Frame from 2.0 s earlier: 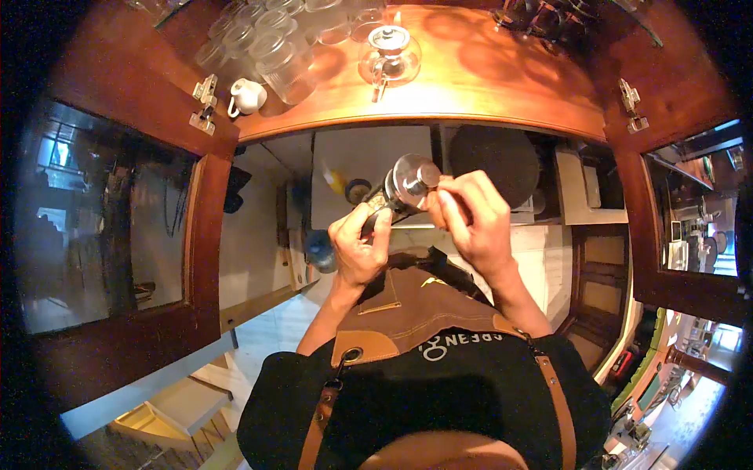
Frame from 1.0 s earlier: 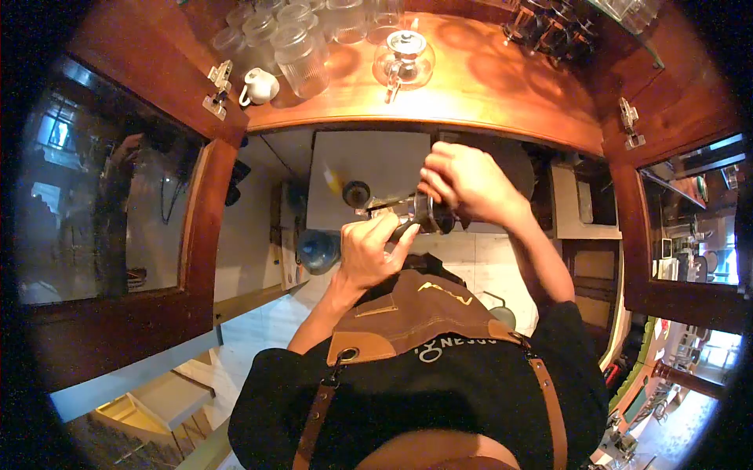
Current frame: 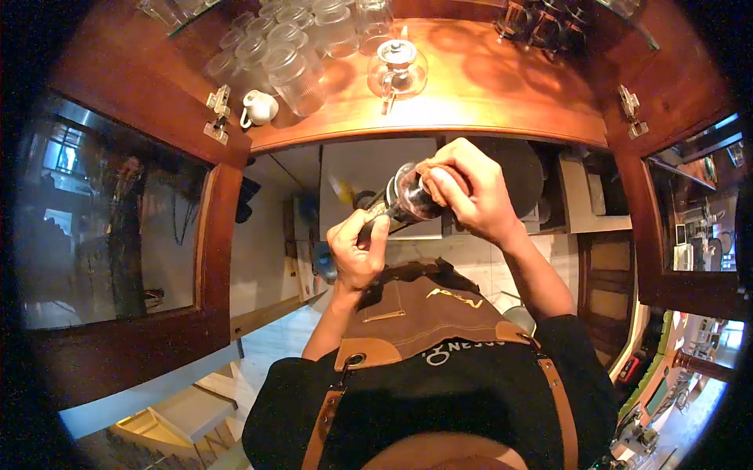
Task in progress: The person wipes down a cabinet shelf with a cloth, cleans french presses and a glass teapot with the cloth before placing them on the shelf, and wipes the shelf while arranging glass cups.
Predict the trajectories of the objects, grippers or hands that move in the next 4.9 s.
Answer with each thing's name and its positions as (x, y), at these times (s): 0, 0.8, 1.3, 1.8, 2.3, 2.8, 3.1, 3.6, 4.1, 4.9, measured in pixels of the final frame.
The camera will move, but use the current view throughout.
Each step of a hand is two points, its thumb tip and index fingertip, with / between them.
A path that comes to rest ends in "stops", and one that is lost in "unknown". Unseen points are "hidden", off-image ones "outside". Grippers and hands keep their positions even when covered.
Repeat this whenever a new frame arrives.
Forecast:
glass french press with steel lid: (406, 196) (399, 198) (414, 212) (373, 151) (371, 149) (394, 188) (348, 196) (370, 197) (351, 181) (376, 134)
brown cloth: (442, 179) (461, 159) (459, 182) (433, 168) (407, 147) (448, 203) (401, 195) (415, 198) (406, 193) (454, 137)
left hand: (381, 215)/(367, 239) (369, 214)/(363, 239) (369, 236)/(363, 247) (334, 180)/(353, 200) (338, 183)/(343, 219) (325, 155)/(345, 174) (317, 162)/(350, 152) (346, 172)/(365, 161) (352, 184)/(322, 160) (305, 147)/(333, 161)
right hand: (433, 177)/(433, 165) (465, 143)/(461, 140) (443, 169)/(438, 166) (379, 223)/(366, 199) (384, 196)/(412, 138) (432, 147)/(386, 152) (408, 231)/(403, 159) (405, 202)/(407, 134) (391, 251)/(397, 201) (425, 193)/(430, 147)

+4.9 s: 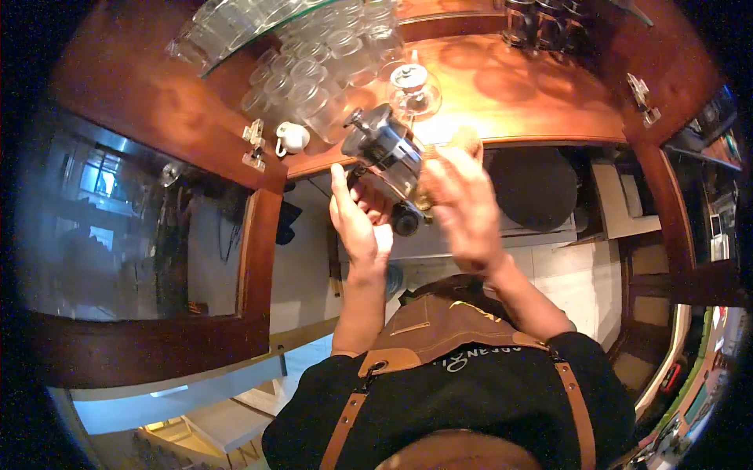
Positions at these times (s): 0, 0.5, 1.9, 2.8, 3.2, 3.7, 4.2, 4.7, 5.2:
glass french press with steel lid: (391, 155) (412, 141) (432, 198) (424, 185) (393, 212) (491, 57) (491, 15) (485, 11) (485, 16)
brown cloth: (456, 150) (432, 160) (519, 216) (492, 114) (579, 88) (594, 95) (594, 93) (595, 93) (484, 94)
left hand: (329, 171)/(355, 182) (382, 173)/(404, 196) (347, 181)/(379, 206) (355, 184)/(376, 206) (331, 218)/(352, 234) (467, 72)/(478, 78) (494, 22)/(492, 25) (494, 19)/(488, 23) (410, 122)/(386, 114)
right hand: (436, 205)/(435, 162) (423, 200)/(421, 156) (460, 187)/(453, 169) (479, 137)/(479, 121) (550, 105)/(554, 105) (585, 109)/(588, 91) (586, 108)/(590, 90) (587, 108)/(590, 88) (489, 116)/(480, 87)

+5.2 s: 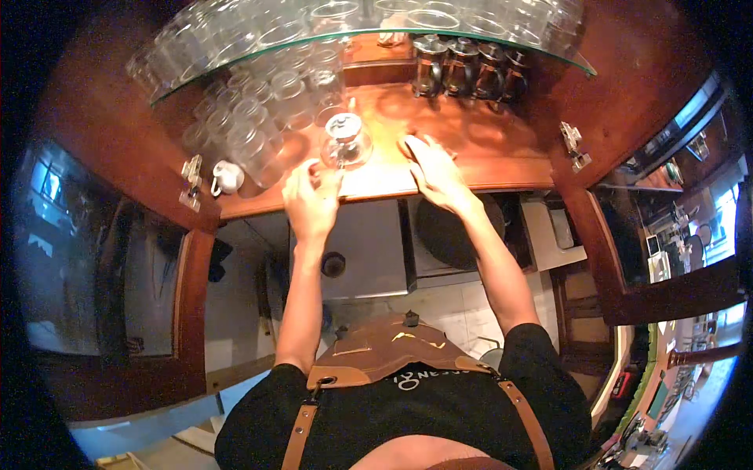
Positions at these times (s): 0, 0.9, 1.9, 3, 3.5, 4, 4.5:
brown cloth: (414, 146) (363, 89) (390, 133) (465, 142) (319, 156) (501, 158) (430, 146)
glass teapot: (345, 140) (345, 140) (350, 145) (287, 295) (296, 284) (271, 295) (254, 285)
left hand: (340, 173)/(318, 164) (337, 167)/(327, 170) (333, 160)/(334, 163) (256, 321)/(265, 331) (267, 308)/(271, 324) (246, 321)/(254, 334) (231, 318)/(243, 330)
right hand: (417, 167)/(411, 139) (371, 95)/(354, 88) (394, 142)/(376, 134) (460, 140)/(465, 129) (305, 171)/(304, 150) (486, 169)/(494, 160) (447, 125)/(449, 108)

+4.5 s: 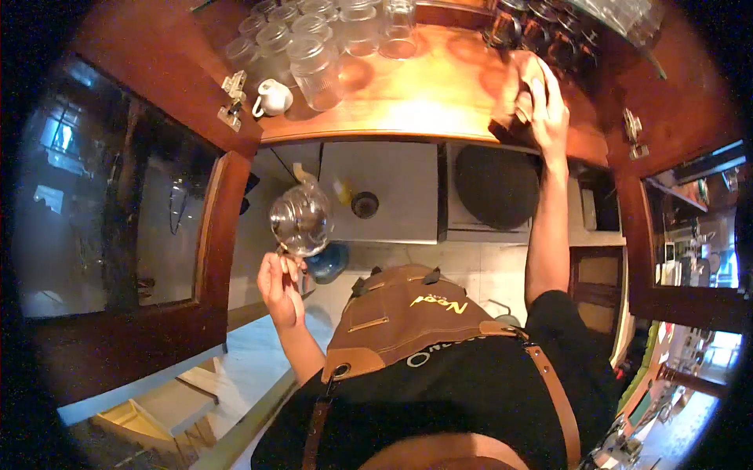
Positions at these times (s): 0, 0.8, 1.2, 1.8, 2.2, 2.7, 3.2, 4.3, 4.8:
brown cloth: (513, 96) (586, 112) (555, 125) (558, 121) (515, 115) (513, 110) (477, 139) (524, 161) (475, 187)
glass teapot: (301, 219) (345, 218) (472, 105) (487, 63) (513, 110) (504, 128) (539, 171) (502, 159) (500, 143)
left hand: (269, 256)/(282, 271) (305, 254)/(313, 269) (426, 121)/(435, 131) (467, 89)/(471, 97) (494, 149)/(493, 168) (476, 162)/(470, 187) (469, 166)/(476, 190) (471, 189)/(469, 203) (467, 170)/(464, 189)
right hand: (536, 81)/(537, 65) (574, 106)/(586, 96) (546, 137)/(544, 116) (558, 130)/(554, 114) (523, 109)/(507, 86) (531, 150)/(527, 118) (546, 133)/(496, 121) (516, 182)/(530, 150) (502, 169)/(482, 152)

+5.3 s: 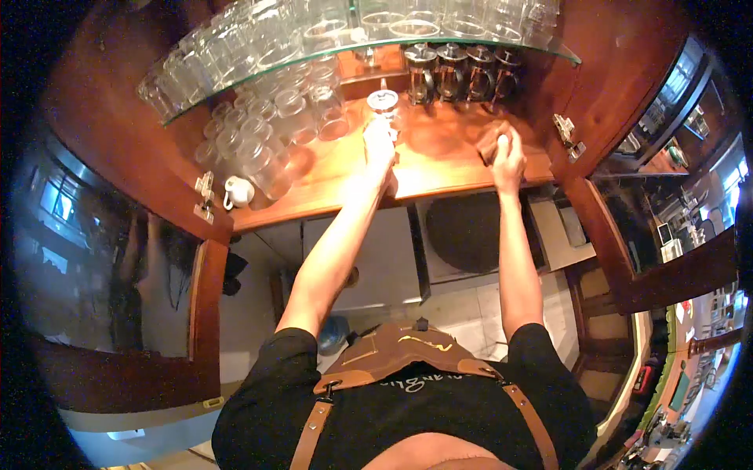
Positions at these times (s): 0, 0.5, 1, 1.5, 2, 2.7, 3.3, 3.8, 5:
brown cloth: (493, 142) (489, 141) (487, 142) (442, 136) (362, 159) (353, 166) (366, 153) (347, 160) (347, 160)
glass teapot: (384, 112) (392, 98) (391, 102) (379, 105) (379, 105) (385, 104) (422, 129) (423, 127) (388, 98)
left hand: (379, 115)/(387, 130) (402, 103)/(407, 105) (414, 101)/(416, 104) (395, 154)/(387, 143) (330, 170)/(328, 159) (351, 167)/(339, 162) (366, 150)/(352, 133) (425, 149)/(420, 141) (414, 119)/(407, 103)
right hand: (504, 135)/(507, 124) (500, 137)/(503, 125) (498, 137)/(502, 126) (445, 141)/(441, 125) (340, 174)/(333, 159) (416, 104)/(417, 97) (457, 136)/(456, 119) (450, 141)/(450, 115) (457, 137)/(460, 112)

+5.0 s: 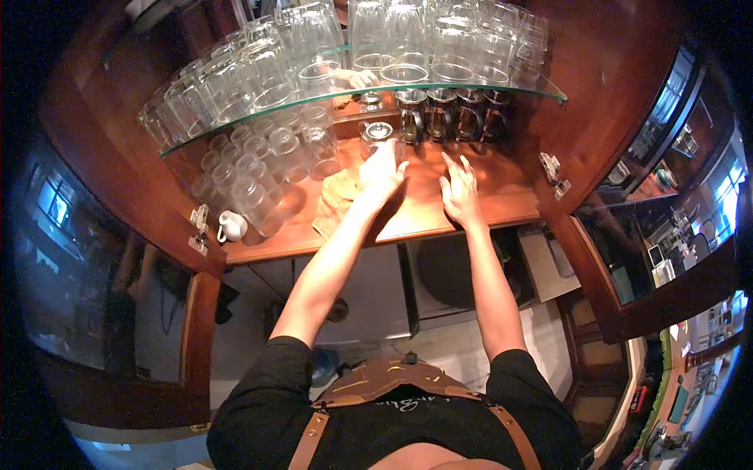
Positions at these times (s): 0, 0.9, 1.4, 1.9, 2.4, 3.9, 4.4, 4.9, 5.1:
brown cloth: (337, 200) (300, 219) (299, 212) (311, 214) (308, 209) (312, 214) (319, 212) (304, 224) (304, 224)
clear drinking glass: (322, 150) (319, 151) (342, 154) (498, 150) (505, 144) (500, 148) stops
clear drinking glass: (289, 155) (289, 155) (289, 155) (289, 155) (289, 155) (356, 159) (519, 171) (509, 171) (502, 173)
left hand: (403, 161)/(396, 145) (326, 219)/(329, 214) (326, 218)/(328, 215) (331, 216)/(332, 217) (331, 216)/(331, 214) (331, 217)/(332, 216) (333, 217)/(333, 212) (261, 211)/(219, 209) (267, 204)/(226, 196)
right hand: (444, 179)/(447, 154) (308, 164)/(326, 132) (332, 165)/(355, 134) (488, 152)/(517, 142) (495, 148)/(519, 141) (344, 168)/(367, 140) (506, 172)/(533, 163) (498, 179)/(529, 172) (367, 221)/(366, 204)

